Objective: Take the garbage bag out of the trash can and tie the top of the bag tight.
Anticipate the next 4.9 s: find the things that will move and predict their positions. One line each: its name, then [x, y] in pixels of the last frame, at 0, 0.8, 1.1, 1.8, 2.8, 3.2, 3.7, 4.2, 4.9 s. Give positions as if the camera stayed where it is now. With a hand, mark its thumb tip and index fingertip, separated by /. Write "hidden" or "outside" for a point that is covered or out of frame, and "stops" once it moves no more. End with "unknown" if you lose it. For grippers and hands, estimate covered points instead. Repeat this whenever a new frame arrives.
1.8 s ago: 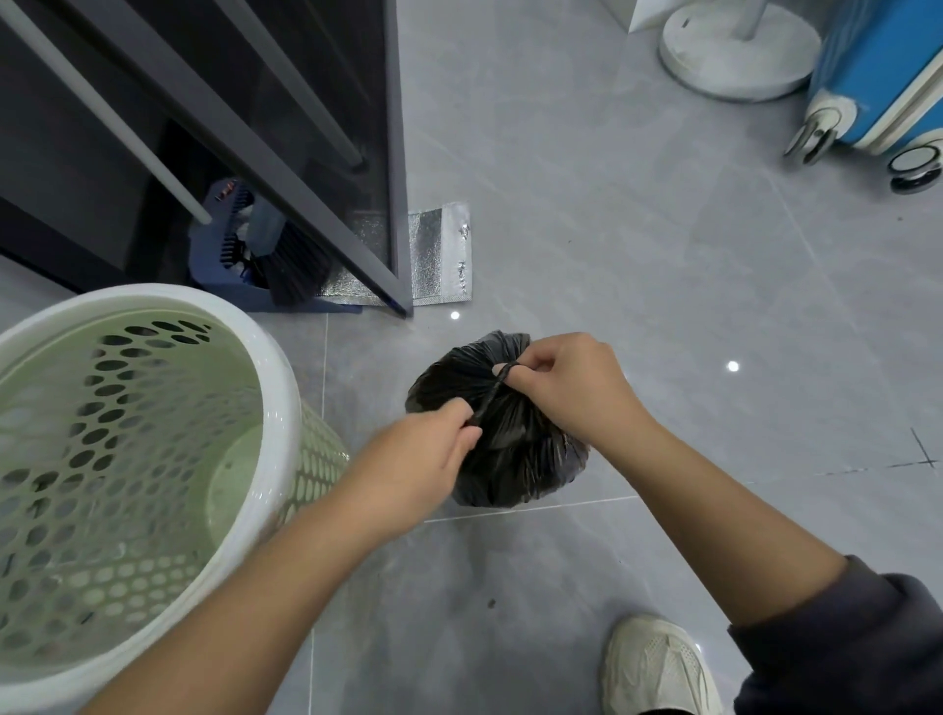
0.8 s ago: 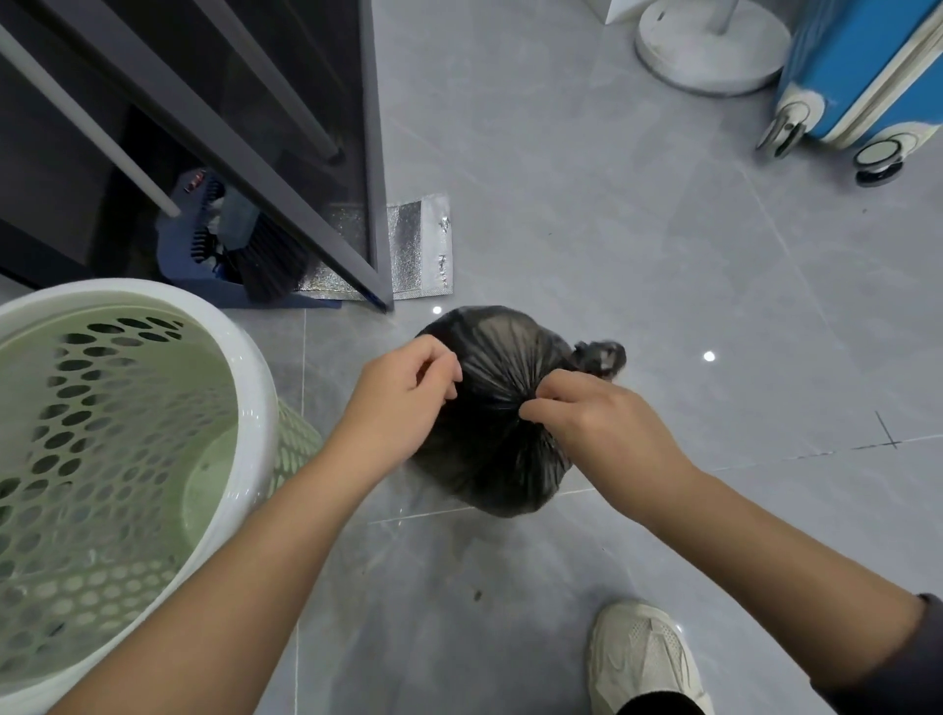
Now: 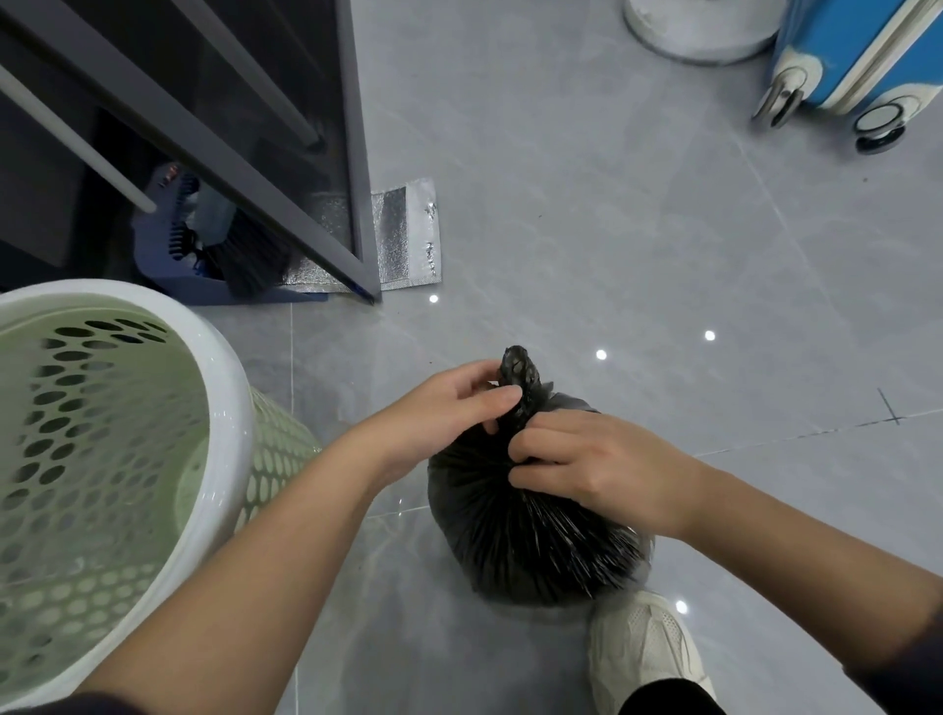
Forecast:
black garbage bag: [535, 498] [535, 502] [533, 499] [537, 495] [546, 495] [543, 492] [536, 485] [542, 471] [524, 462]
left hand: [519, 391]/[533, 382] [493, 410]/[491, 408] [489, 419]/[525, 410] [492, 411]/[506, 423] [517, 411]/[513, 414] [510, 414]/[504, 435] [512, 409]/[511, 431] [533, 404]/[540, 403] [528, 390]/[537, 398]
right hand: [528, 462]/[518, 470] [541, 444]/[515, 442] [539, 441]/[514, 440] [531, 428]/[516, 412] [536, 424]/[524, 419] [535, 424]/[519, 415] [536, 414]/[521, 407] [548, 400]/[538, 390] [535, 387]/[531, 407]

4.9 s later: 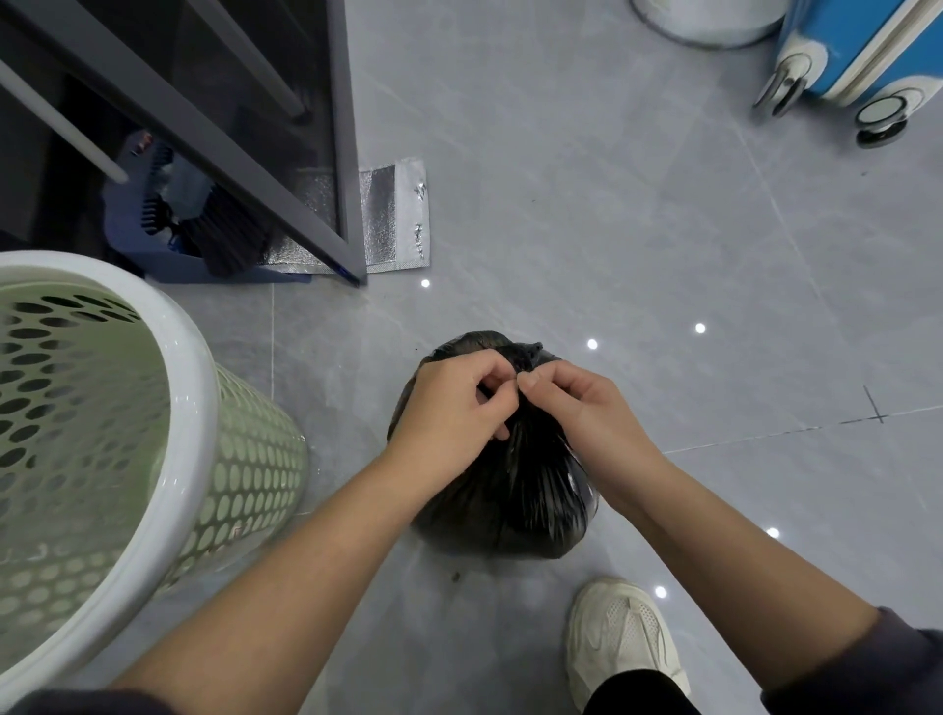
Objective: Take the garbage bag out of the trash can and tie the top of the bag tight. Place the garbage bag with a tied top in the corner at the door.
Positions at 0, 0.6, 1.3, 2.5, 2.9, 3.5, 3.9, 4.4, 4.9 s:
black garbage bag: [505, 454] [498, 446] [483, 433] [501, 442] [497, 445] [511, 431] outside hidden hidden
left hand: [512, 381]/[521, 389] [512, 376]/[519, 383] [488, 363]/[493, 367] [507, 375]/[514, 378] [503, 388]/[505, 378] [459, 401]/[463, 394] [769, 21]/[760, 57] unknown
right hand: [520, 378]/[515, 398] [529, 370]/[523, 393] [494, 396]/[505, 389] [524, 375]/[515, 369] [541, 405]/[531, 373] [571, 417]/[565, 405] outside unknown

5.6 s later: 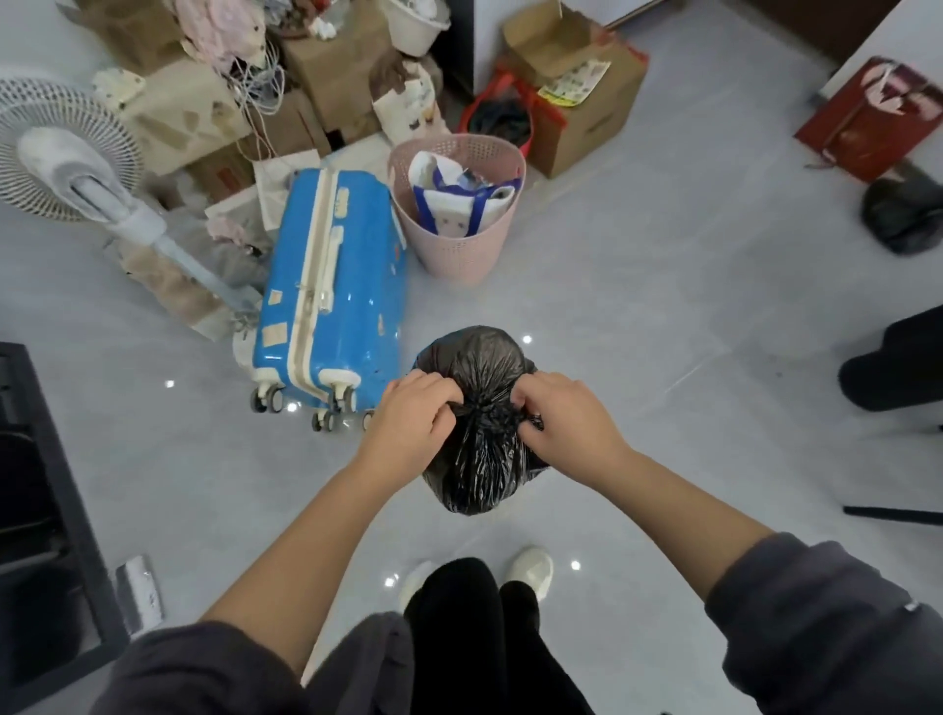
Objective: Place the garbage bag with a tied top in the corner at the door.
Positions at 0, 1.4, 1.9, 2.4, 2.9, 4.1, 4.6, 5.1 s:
black garbage bag: [479, 420] [834, 64] [888, 21] [923, 46] [866, 139] [840, 174] stops
left hand: [440, 406]/[454, 404] [841, 33]/[837, 30] outside [934, 23]/[930, 25] [872, 123]/[869, 124] [923, 69]/[929, 59] outside outside
right hand: [529, 420]/[518, 407] [881, 47]/[888, 31] [937, 12]/outside outside [895, 136]/[896, 131] [941, 93]/outside outside outside

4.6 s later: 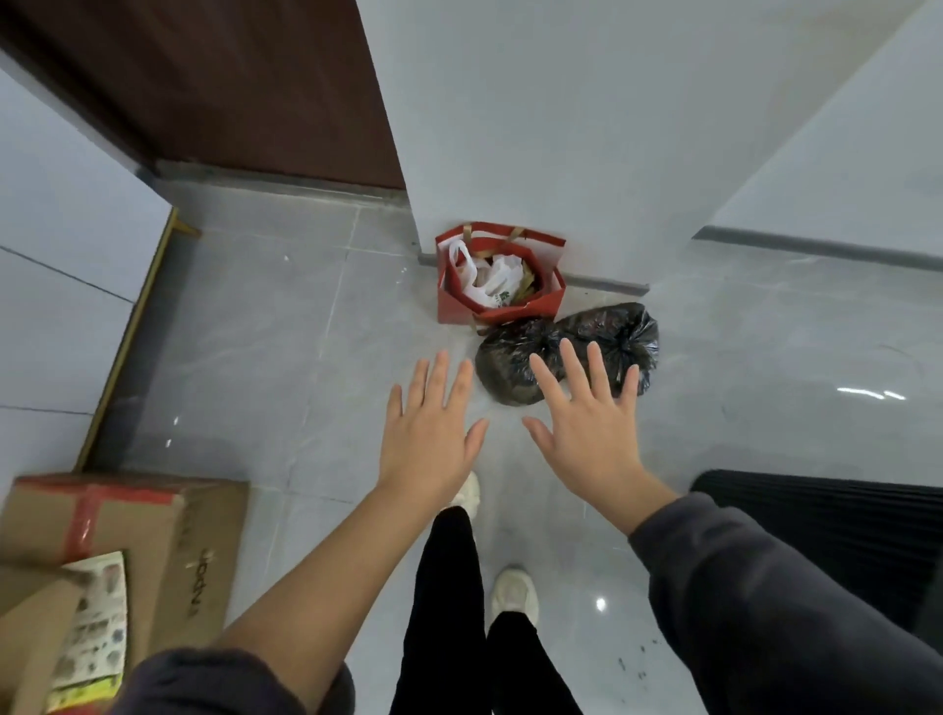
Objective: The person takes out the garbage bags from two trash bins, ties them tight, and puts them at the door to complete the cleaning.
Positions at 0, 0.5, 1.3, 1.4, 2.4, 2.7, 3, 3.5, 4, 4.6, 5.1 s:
left hand: [483, 414]/[462, 357] outside outside outside outside outside outside unknown
right hand: [526, 416]/[540, 356] outside/[554, 680] outside outside outside outside outside outside outside outside outside

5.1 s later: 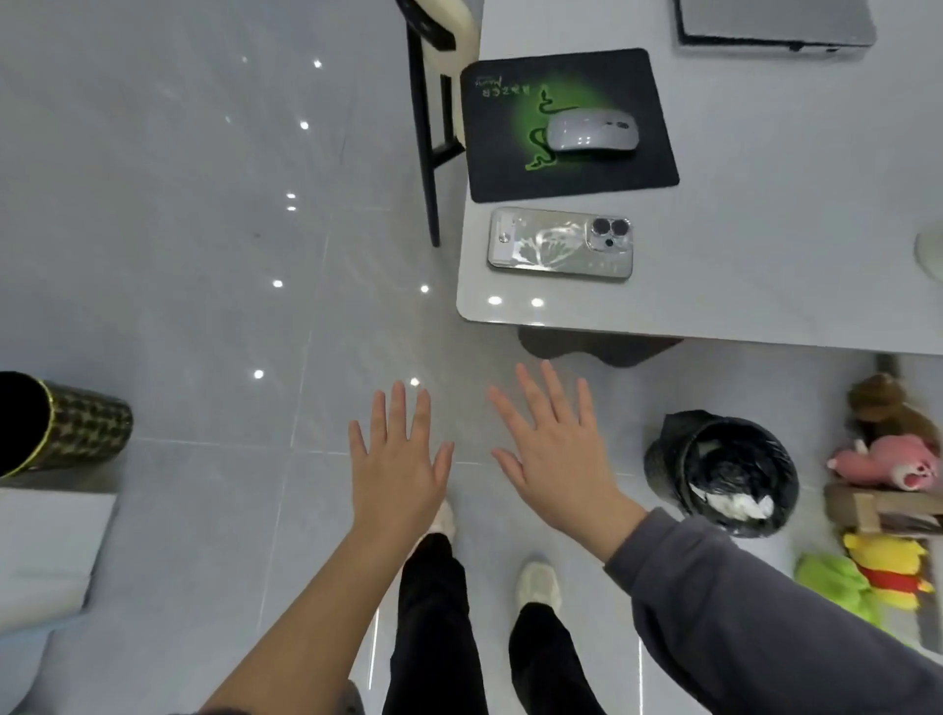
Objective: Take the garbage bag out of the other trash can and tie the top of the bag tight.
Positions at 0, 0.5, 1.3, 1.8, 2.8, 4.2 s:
black garbage bag: [734, 472] [734, 472] [734, 472] [733, 493] [729, 487] [732, 474]
left hand: [445, 441]/[418, 399] [648, 489]/[614, 449] [664, 428]/[649, 423] [698, 419]/[704, 423] [677, 455]/[656, 461] [709, 412]/[701, 404]
right hand: [497, 446]/[502, 392] [684, 494]/[685, 450] [705, 440]/[710, 414] [706, 429]/[712, 399] [804, 457]/[805, 473] [732, 422]/[715, 422]

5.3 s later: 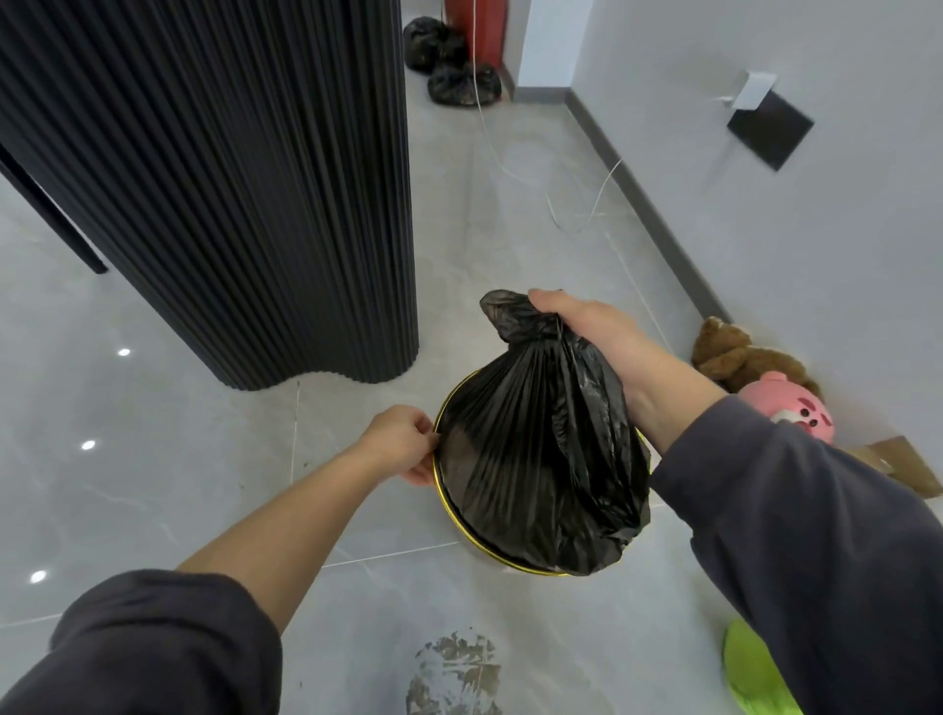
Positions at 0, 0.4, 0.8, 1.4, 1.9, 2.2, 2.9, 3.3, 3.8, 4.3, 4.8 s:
black garbage bag: [542, 442] [439, 405] [159, 486] [253, 527] [255, 545] [260, 544] [265, 541] [290, 559] [263, 559] [268, 554] [279, 558]
left hand: [435, 431]/[434, 446] [343, 339]/[363, 375] [156, 367]/[181, 372] [155, 489]/[182, 483] [157, 486]/[177, 474] [139, 489]/[168, 471] [172, 465]/[209, 458] [267, 494]/[278, 476] [203, 473]/[234, 474] [217, 469]/[251, 457] [272, 491]/[275, 465]
right hand: [519, 295]/[512, 329] [428, 182]/[428, 218] [188, 264]/[153, 303] [285, 427]/[285, 453] [338, 465]/[346, 462] [319, 447]/[340, 446] [365, 435]/[384, 463] [365, 453]/[380, 423] [359, 476]/[313, 463] [391, 471]/[378, 484] [349, 475]/[367, 466]

